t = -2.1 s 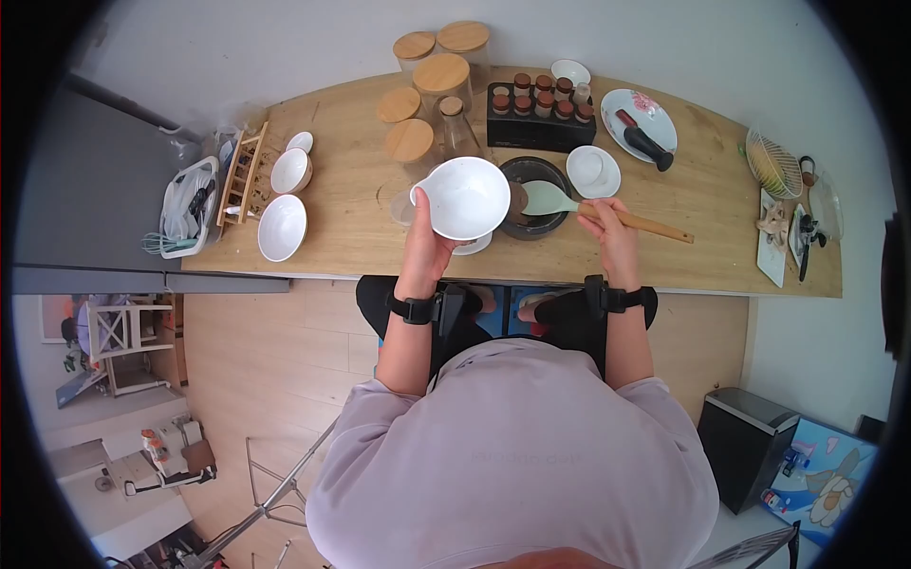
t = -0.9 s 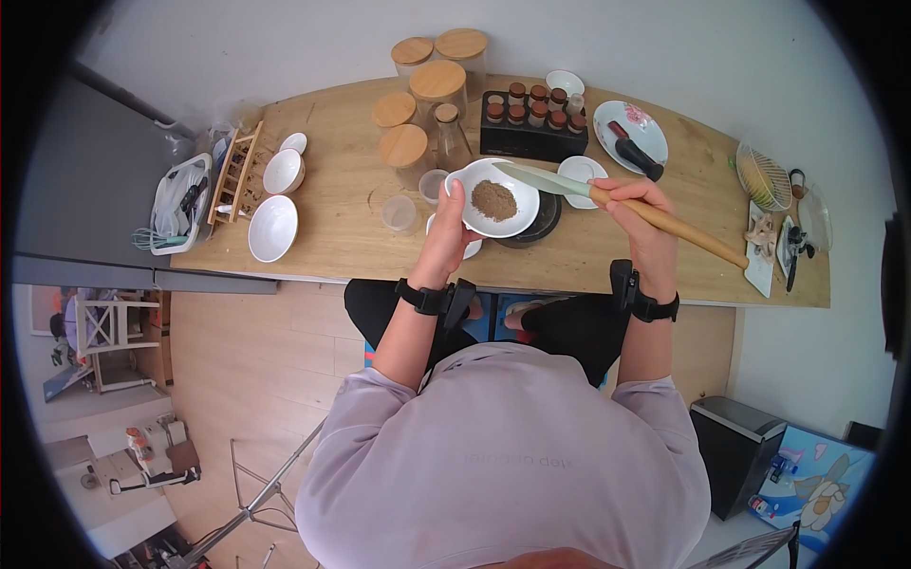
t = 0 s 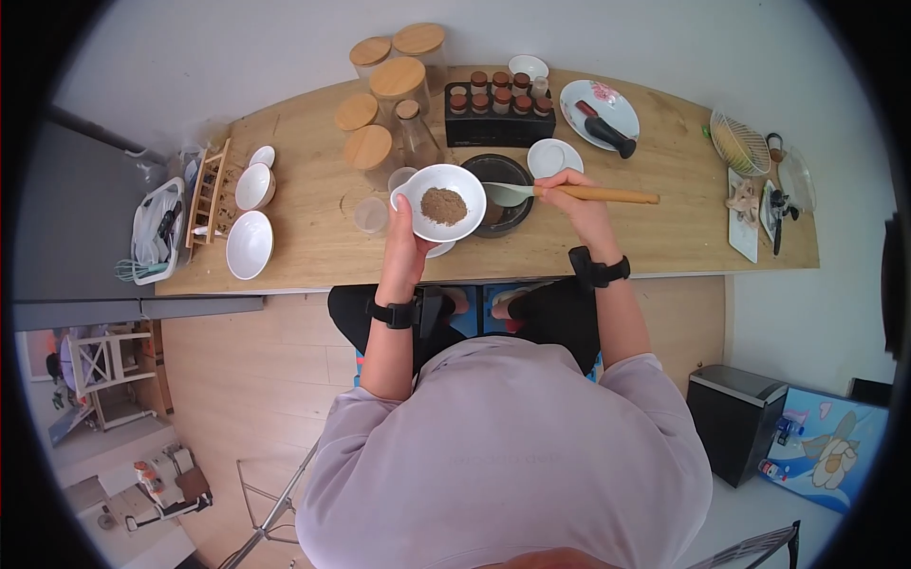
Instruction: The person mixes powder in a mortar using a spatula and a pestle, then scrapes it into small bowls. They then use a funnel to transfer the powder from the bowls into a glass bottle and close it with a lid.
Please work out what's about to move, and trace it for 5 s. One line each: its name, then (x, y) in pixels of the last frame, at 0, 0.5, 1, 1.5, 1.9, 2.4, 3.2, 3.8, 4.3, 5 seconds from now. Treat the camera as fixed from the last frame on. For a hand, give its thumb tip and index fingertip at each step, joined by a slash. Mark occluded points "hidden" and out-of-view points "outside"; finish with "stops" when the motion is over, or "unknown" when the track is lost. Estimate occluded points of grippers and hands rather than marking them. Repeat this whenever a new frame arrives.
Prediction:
small white bowl with tab handle: (446, 202) (440, 205) (445, 208) (462, 201) (448, 206) (434, 207) (432, 215) (447, 214) (445, 210) (432, 212)
mint green spatula with wooden handle: (567, 192) (568, 199) (589, 188) (583, 188) (593, 180) (571, 197) (568, 206) (587, 200) (586, 195) (568, 192)
left hand: (398, 193)/(418, 182) (393, 197)/(414, 186) (400, 197)/(418, 187) (420, 188)/(434, 182) (405, 195)/(419, 187) (388, 202)/(406, 190) (387, 209)/(405, 197) (402, 206)/(419, 195) (399, 206)/(416, 193) (386, 211)/(406, 195)
right hand: (545, 187)/(546, 187) (565, 183)/(563, 192) (604, 178)/(600, 180) (574, 183)/(573, 180) (572, 179)/(572, 175) (542, 192)/(543, 194) (562, 188)/(559, 200) (603, 191)/(597, 191) (573, 195)/(573, 190) (545, 183)/(547, 185)

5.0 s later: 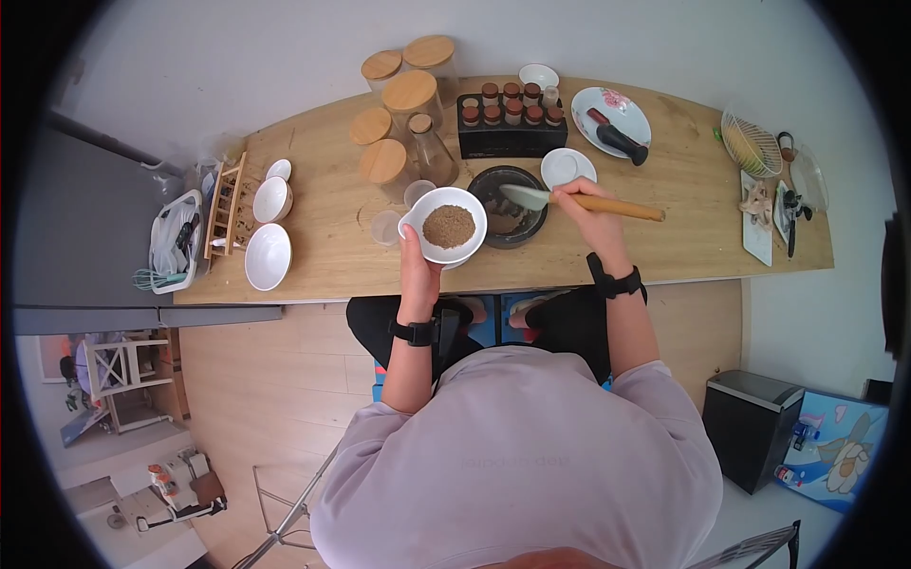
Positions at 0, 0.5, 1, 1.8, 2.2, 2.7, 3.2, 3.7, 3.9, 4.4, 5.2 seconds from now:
mint green spatula with wooden handle: (579, 202) (581, 217) (574, 228) (586, 212) (572, 228) (569, 206) (575, 204) (571, 232) (569, 233) (590, 223) (551, 240)
right hand: (557, 194)/(559, 196) (566, 199)/(570, 217) (588, 212)/(578, 219) (579, 215)/(579, 209) (554, 227)/(553, 224) (550, 208)/(550, 205) (554, 196)/(563, 200) (573, 216)/(570, 228) (572, 219)/(569, 229) (601, 218)/(598, 220) (540, 242)/(539, 235)

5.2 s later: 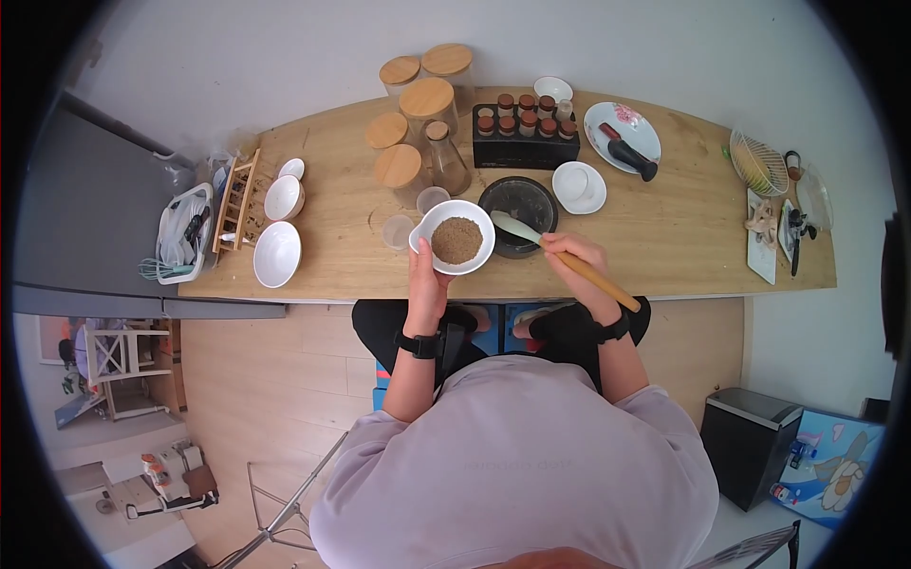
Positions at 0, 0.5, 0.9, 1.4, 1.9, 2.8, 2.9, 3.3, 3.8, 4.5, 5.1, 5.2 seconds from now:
mint green spatula with wooden handle: (561, 252) (582, 222) (590, 230) (579, 241) (584, 238) (572, 240) (584, 226) (588, 227) (580, 236) (578, 236) (591, 226) (579, 236)
right hand: (550, 253)/(549, 246) (567, 219)/(567, 214) (579, 219)/(582, 228) (584, 230)/(585, 236) (587, 235)/(588, 233) (556, 237)/(556, 233) (564, 222)/(565, 218) (578, 216)/(580, 224) (581, 225)/(585, 231) (581, 223)/(584, 229) (599, 220)/(599, 223) (586, 229)/(587, 228)

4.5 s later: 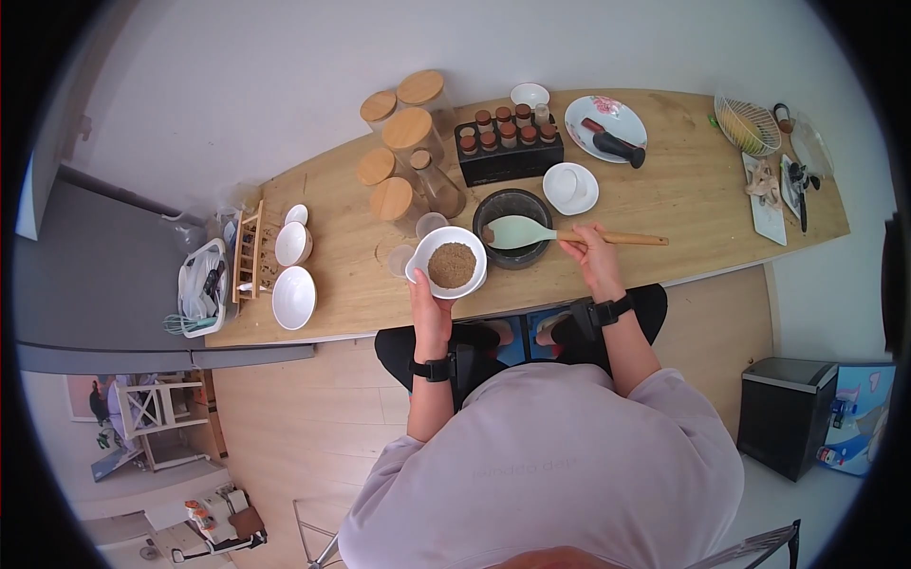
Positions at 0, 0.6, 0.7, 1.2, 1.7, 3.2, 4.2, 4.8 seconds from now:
mint green spatula with wooden handle: (574, 236) (582, 224) (568, 237) (560, 254) (565, 219) (562, 192) (564, 216) (576, 205)
right hand: (574, 224)/(578, 228) (589, 217)/(590, 220) (573, 229)/(574, 228) (547, 254)/(547, 251) (548, 220)/(549, 217) (547, 181)/(558, 197) (544, 222)/(546, 222) (557, 200)/(563, 205)

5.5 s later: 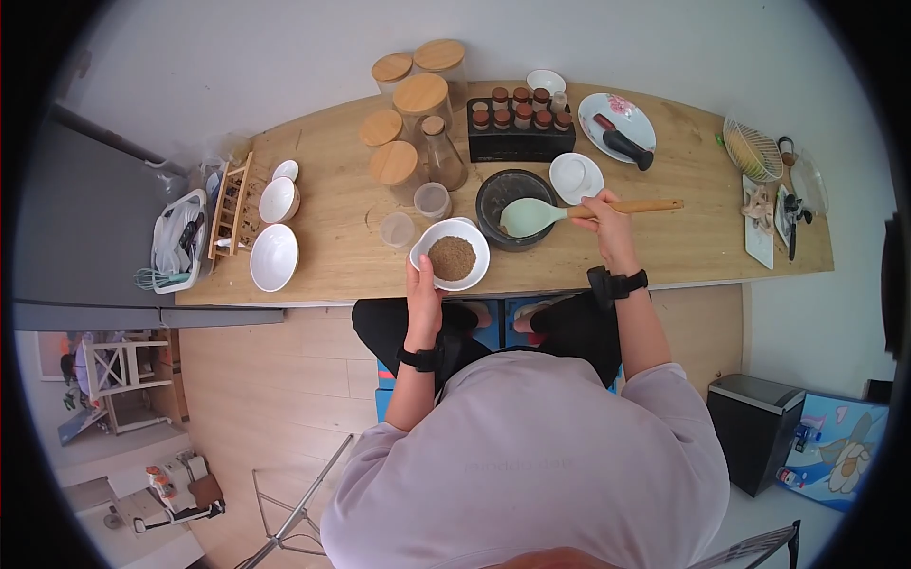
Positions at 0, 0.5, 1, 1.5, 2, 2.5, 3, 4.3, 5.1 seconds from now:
right hand: (584, 196)/(590, 208) (585, 197)/(584, 197) (589, 198)/(588, 198) (579, 197)/(579, 206) (585, 197)/(588, 206) (586, 203)/(586, 206) (580, 204)/(577, 213) (585, 203)/(585, 205) (560, 204)/(569, 211)

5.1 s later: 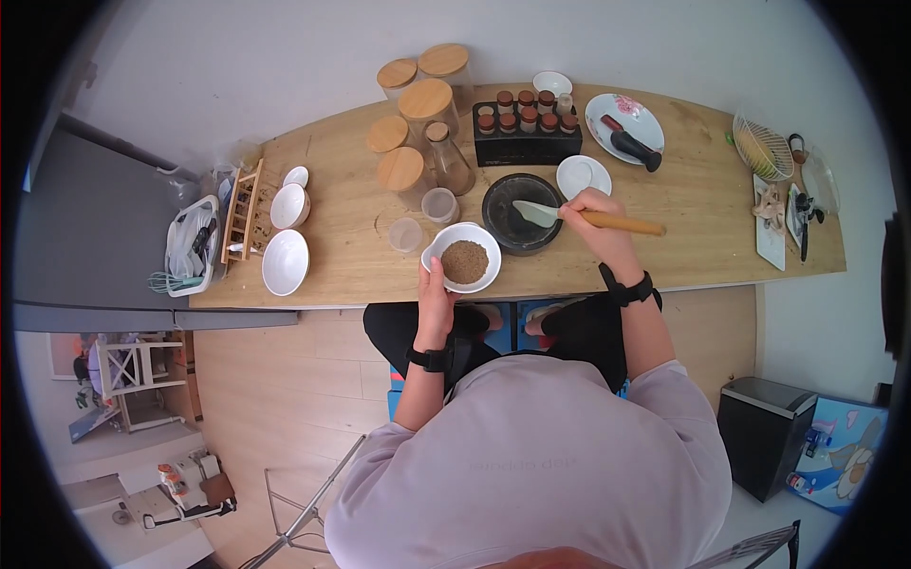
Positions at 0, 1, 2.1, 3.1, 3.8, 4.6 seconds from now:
mint green spatula with wooden handle: (585, 218) (584, 222) (585, 232) (600, 211) (601, 210) (573, 312)
right hand: (564, 209)/(573, 215) (594, 205)/(595, 211) (573, 218)/(575, 228) (578, 205)/(584, 204) (580, 201)/(586, 203) (550, 312)/(562, 309)

